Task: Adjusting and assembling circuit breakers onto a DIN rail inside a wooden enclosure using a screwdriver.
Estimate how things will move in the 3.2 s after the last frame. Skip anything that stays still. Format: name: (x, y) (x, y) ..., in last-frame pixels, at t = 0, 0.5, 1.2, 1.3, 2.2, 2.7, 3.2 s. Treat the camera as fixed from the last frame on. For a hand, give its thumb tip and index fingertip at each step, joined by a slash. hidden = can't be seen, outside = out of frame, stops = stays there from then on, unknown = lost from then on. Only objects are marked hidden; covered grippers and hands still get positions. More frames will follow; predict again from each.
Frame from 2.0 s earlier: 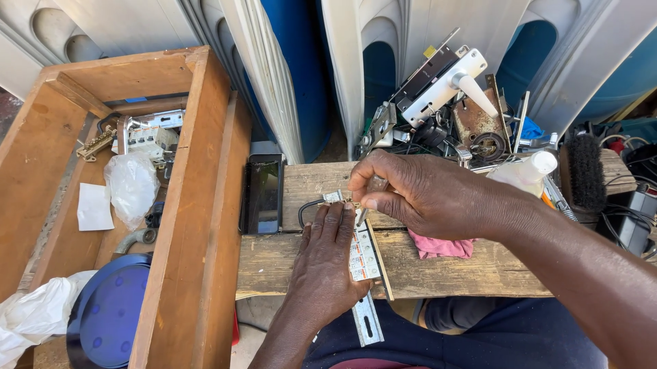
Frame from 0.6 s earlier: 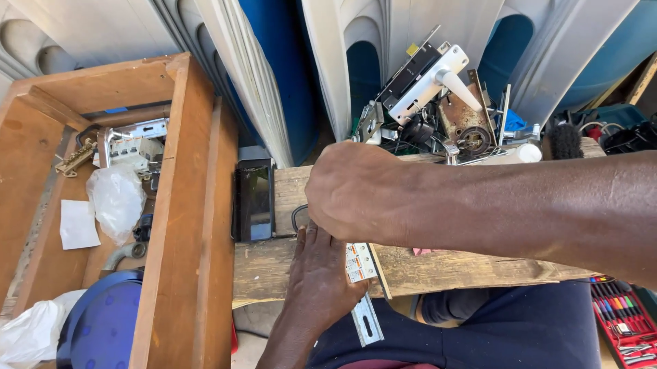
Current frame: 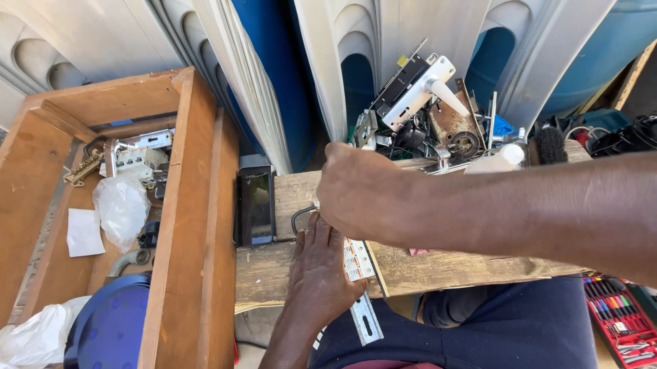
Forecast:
white circuit breakers on metal DIN rail: (355, 257) (354, 257) (355, 255) (353, 254) (342, 255) (341, 256) (348, 256)
clear-handled screwdriver: hidden hidden hidden hidden (375, 240) (373, 242) (392, 243)
left hand: (372, 283)/(341, 210) (374, 283)/(338, 209) (374, 284)/(336, 206) (367, 288)/(333, 207) (350, 291)/(320, 247) (305, 257)/(304, 247) (311, 251)/(312, 239)
right hand: (358, 211)/(374, 218) (362, 212)/(373, 217) (400, 182)/(413, 195) (418, 163)/(414, 178) (373, 273)/(364, 251) (374, 279)/(366, 258) (389, 278)/(378, 253)

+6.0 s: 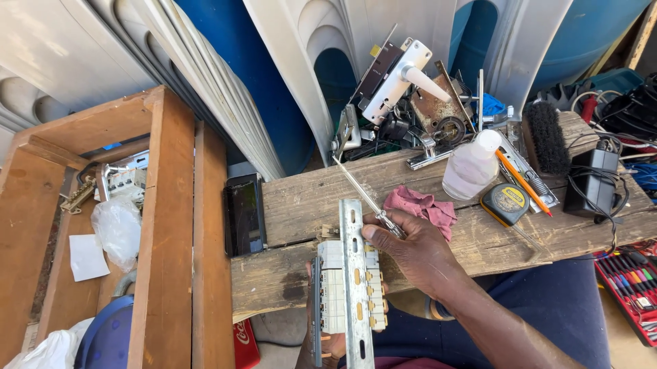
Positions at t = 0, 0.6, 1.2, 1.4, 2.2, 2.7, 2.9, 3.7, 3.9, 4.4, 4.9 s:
white circuit breakers on metal DIN rail: (351, 285) (347, 258) (341, 241) (339, 239) (334, 246) (329, 249) (333, 252) (332, 254) (328, 250) (332, 249) (334, 248)
clear-handled screwdriver: (370, 201) (381, 246) (386, 250) (383, 242) (374, 227) (375, 212) (388, 204) (386, 193) (381, 189) (385, 188) (375, 214)
left hand: (320, 363)/(345, 335) (305, 262)/(345, 233) (288, 245)/(314, 217) (294, 251)/(309, 223) (324, 286)/(327, 287) (324, 284)/(286, 238) (321, 287)/(290, 238) (332, 292)/(295, 243) (329, 288)/(293, 242) (356, 274)/(292, 240) (352, 276)/(292, 241)
right hand: (365, 226)/(363, 224) (371, 300)/(381, 245) (390, 281)/(388, 255) (392, 268)/(391, 241) (388, 247)/(379, 219) (389, 237)/(382, 209) (395, 233)/(386, 212) (385, 221)/(384, 214) (381, 219)/(382, 211) (378, 215)/(382, 204) (368, 253)/(393, 190)

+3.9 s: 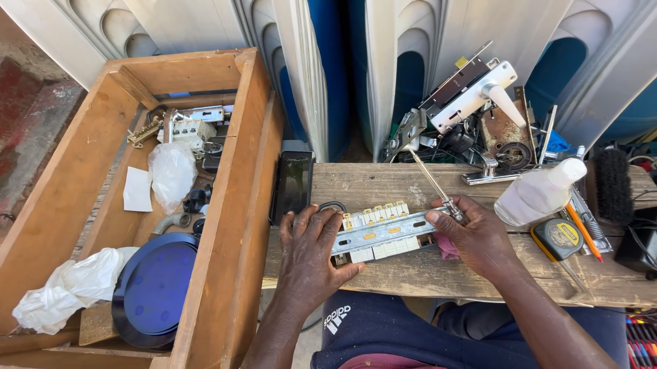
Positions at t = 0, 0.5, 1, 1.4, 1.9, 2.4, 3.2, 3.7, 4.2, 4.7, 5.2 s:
clear-handled screwdriver: (437, 188) (442, 187) (428, 209) (425, 216) (423, 212) (424, 216) (424, 219) (424, 220) (448, 207) (468, 194) (442, 167)
left hand: (364, 269)/(341, 217) (394, 263)/(339, 216) (388, 264)/(339, 216) (380, 268)/(339, 214) (359, 269)/(339, 217) (361, 268)/(340, 219) (344, 245)/(344, 210) (352, 247)/(347, 213) (348, 246)/(342, 211) (351, 251)/(349, 213) (359, 252)/(351, 216)
right hand: (431, 216)/(431, 210) (431, 210)/(433, 203) (415, 243)/(448, 191) (413, 250)/(441, 205) (416, 246)/(450, 198) (411, 247)/(448, 199) (410, 246)/(449, 198) (408, 246)/(448, 198) (444, 234)/(455, 203) (462, 220)/(477, 192) (447, 166)/(451, 154)

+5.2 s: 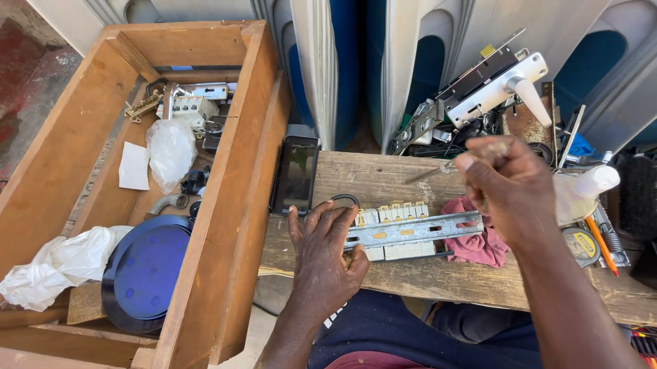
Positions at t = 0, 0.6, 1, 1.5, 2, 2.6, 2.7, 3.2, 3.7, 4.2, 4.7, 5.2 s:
white circuit breakers on metal DIN rail: (388, 234) (391, 233) (399, 227) (399, 228) (399, 236) (397, 233) (397, 233) (398, 226) (398, 227) (406, 227) (406, 227) (406, 232)
clear-handled screwdriver: (457, 164) (445, 164) (456, 169) (464, 166) (431, 183) (422, 180) (423, 178) (428, 170) (437, 180) (442, 176) (450, 172) (448, 179)
left hand: (360, 249)/(354, 210) (409, 259)/(368, 198) (409, 241)/(384, 201) (409, 241)/(390, 204) (412, 246)/(391, 210) (407, 241)/(392, 206) (407, 238)/(392, 204) (404, 228)/(391, 197) (402, 229)/(389, 198) (427, 269)/(405, 191) (418, 258)/(411, 195) (416, 262)/(412, 200)
right hand: (462, 164)/(468, 151) (493, 133)/(463, 145) (489, 141)/(470, 156) (452, 158)/(465, 161) (415, 186)/(403, 174) (405, 182)/(396, 179) (406, 181)/(397, 177) (410, 171)/(400, 166) (422, 185)/(411, 178) (426, 176)/(415, 172) (432, 172)/(423, 165) (430, 176)/(421, 175)

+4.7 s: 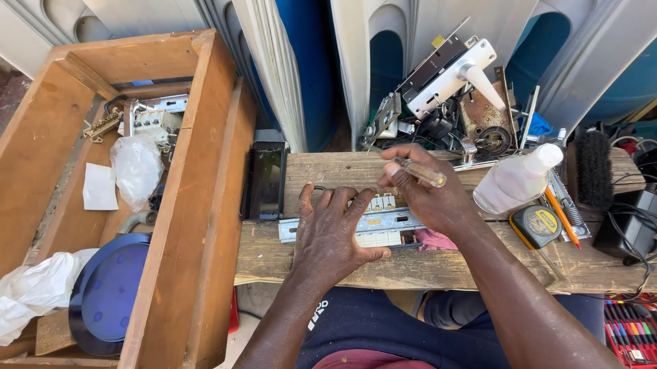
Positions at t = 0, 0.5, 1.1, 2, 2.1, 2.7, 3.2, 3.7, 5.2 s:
clear-handled screwdriver: (407, 164) (406, 170) (480, 200) (474, 196) (472, 192) (454, 173) (436, 152) (439, 166) (426, 151)
right hand: (389, 166)/(381, 160) (387, 169)/(381, 169) (455, 190)/(442, 188) (441, 193)/(443, 193) (440, 192)/(441, 193) (421, 168)/(425, 193) (410, 141)/(410, 163) (407, 159)/(410, 176) (398, 143)/(402, 169)

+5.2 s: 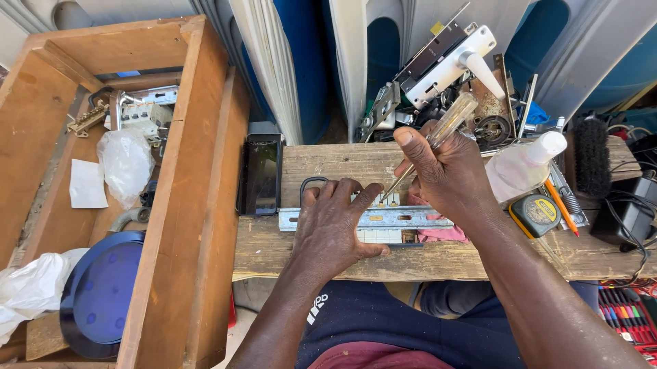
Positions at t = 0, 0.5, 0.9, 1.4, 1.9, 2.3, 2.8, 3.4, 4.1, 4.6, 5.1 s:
white circuit breakers on metal DIN rail: (372, 218) (372, 216) (372, 226) (398, 247) (399, 248) (391, 231) (367, 221) (360, 223) (357, 223) (349, 221) (345, 224)
clear-handled screwdriver: (431, 141) (504, 175) (544, 213) (474, 231) (459, 237) (452, 234) (407, 244) (388, 259) (381, 235) (369, 250) (367, 254)
left hand: (383, 251)/(382, 186) (386, 252)/(372, 185) (388, 264)/(365, 195) (420, 288)/(394, 198) (410, 279)/(394, 204) (393, 260)/(382, 204) (356, 237)/(336, 191) (333, 226)/(337, 199) (332, 229)/(331, 195) (309, 206)/(358, 200) (303, 208)/(355, 198)
right hand: (402, 133)/(406, 160) (483, 159)/(462, 184) (524, 194)/(496, 210) (454, 233)/(424, 213) (428, 249)/(413, 216) (410, 256)/(413, 208) (379, 259)/(392, 214) (369, 270)/(392, 220) (364, 274)/(382, 179) (352, 274)/(381, 172) (346, 279)/(368, 178)

